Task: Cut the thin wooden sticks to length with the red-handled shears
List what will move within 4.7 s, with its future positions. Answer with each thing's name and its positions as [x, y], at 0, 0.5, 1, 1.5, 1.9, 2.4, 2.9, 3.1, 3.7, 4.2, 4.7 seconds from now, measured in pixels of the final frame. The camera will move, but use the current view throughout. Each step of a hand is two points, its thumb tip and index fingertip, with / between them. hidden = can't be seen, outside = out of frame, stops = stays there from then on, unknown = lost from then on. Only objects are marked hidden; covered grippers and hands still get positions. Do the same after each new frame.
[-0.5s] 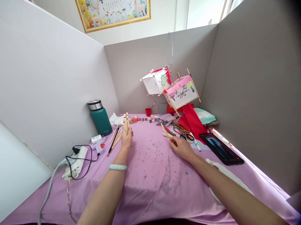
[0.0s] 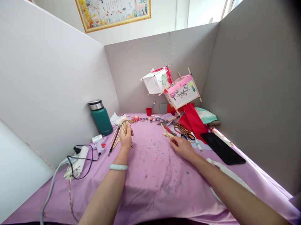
bundle of notched wooden sticks: [126, 129] [124, 128] [129, 128] [129, 137] [128, 137] [130, 138] [128, 137] [129, 137] [129, 137] [128, 141] [127, 142]
bundle of thin plain wooden sticks: [169, 136] [170, 136] [169, 136] [169, 136] [169, 136] [169, 137] [169, 137] [171, 136] [172, 137] [169, 141] [175, 127]
left hand: [130, 126]/[130, 128] [127, 125]/[128, 127] [131, 132]/[131, 131] [133, 138]/[127, 136] [127, 139]/[127, 136] [131, 137]/[131, 136] [131, 135]/[129, 135] [132, 135]/[131, 134] [133, 135]/[133, 135] [135, 134]/[135, 134] [137, 135]/[138, 135]
right hand: [172, 143]/[171, 143] [173, 141]/[171, 139] [170, 144]/[171, 141] [169, 145]/[171, 142] [171, 144]/[171, 145] [170, 145]/[171, 145] [173, 143]/[173, 145] [176, 139]/[177, 141] [174, 141]/[177, 138] [177, 144]/[175, 143] [173, 134]/[172, 133]

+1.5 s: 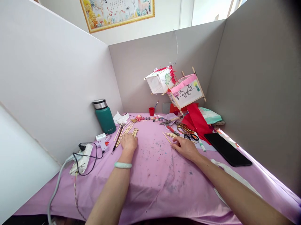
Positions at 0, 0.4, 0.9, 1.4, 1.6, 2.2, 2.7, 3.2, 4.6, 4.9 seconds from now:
bundle of thin plain wooden sticks: [172, 136] [172, 136] [172, 136] [172, 137] [173, 136] [175, 137] [172, 141] [178, 127] [158, 137] [158, 138]
left hand: [136, 137]/[130, 135] [130, 138]/[130, 135] [134, 137]/[133, 135] [134, 135]/[132, 134] [135, 134]/[134, 133] [136, 134]/[136, 134] [137, 134]/[138, 133] [139, 134]/[141, 134] [162, 130]/[163, 133] [162, 130]/[166, 134]
right hand: [172, 144]/[173, 142] [174, 144]/[174, 144] [173, 144]/[174, 145] [176, 143]/[176, 145] [179, 139]/[180, 141] [177, 141]/[180, 138] [180, 144]/[178, 143] [176, 134]/[175, 133] [154, 141]/[153, 143] [155, 145]/[155, 144]

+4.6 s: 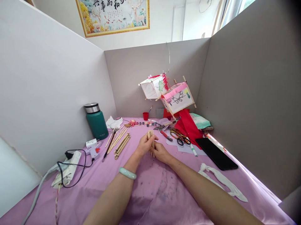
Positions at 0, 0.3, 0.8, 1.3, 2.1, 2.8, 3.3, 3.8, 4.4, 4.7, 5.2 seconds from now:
bundle of thin plain wooden sticks: [151, 142] [151, 144] [150, 144] [150, 144] [151, 144] [155, 140] [164, 143] [167, 147] stops
left hand: [155, 136]/[157, 138] [155, 136]/[159, 139] [153, 136]/[156, 134] [152, 136]/[153, 135] [152, 136]/[154, 134] [147, 134]/[149, 133] stops
right hand: [147, 147]/[147, 148] [148, 151]/[148, 149] [148, 151]/[148, 150] [149, 150]/[148, 151] [148, 150]/[149, 152] [152, 145]/[153, 149] [163, 147]/[168, 143] [177, 136]/[181, 136] [176, 136]/[177, 136] [169, 138]/[169, 138] [168, 131]/[170, 131]

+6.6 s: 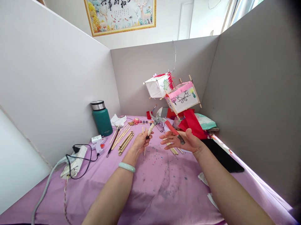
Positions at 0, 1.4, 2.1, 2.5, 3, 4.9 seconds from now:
pair of thin wooden sticks: [144, 141] [151, 141] [144, 140] [144, 140] [145, 138] [148, 134]
red-handled shears: [161, 123] [164, 124] [157, 131] [156, 131] [154, 132] hidden
left hand: [150, 129]/[153, 133] [157, 131]/[160, 134] [144, 127]/[148, 126] [146, 126]/[150, 126] [149, 127]/[147, 130] [152, 129]/[149, 127]
right hand: [182, 128]/[164, 134] [160, 142]/[157, 127] [155, 140]/[153, 138] [155, 141]/[152, 138] [153, 144]/[151, 140] unknown

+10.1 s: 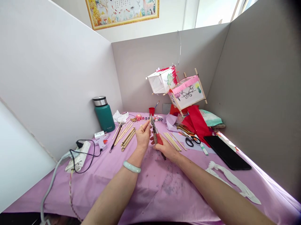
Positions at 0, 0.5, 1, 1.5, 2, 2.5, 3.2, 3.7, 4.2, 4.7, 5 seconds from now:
right hand: [155, 147]/[152, 137] [154, 146]/[151, 135] [152, 143]/[151, 137] [155, 143]/[155, 134] [156, 145]/[154, 136] [155, 146]/[152, 137] [155, 142]/[155, 135] [158, 142]/[160, 129] [162, 141]/[162, 127] [164, 139]/[162, 129] [165, 137]/[163, 130]

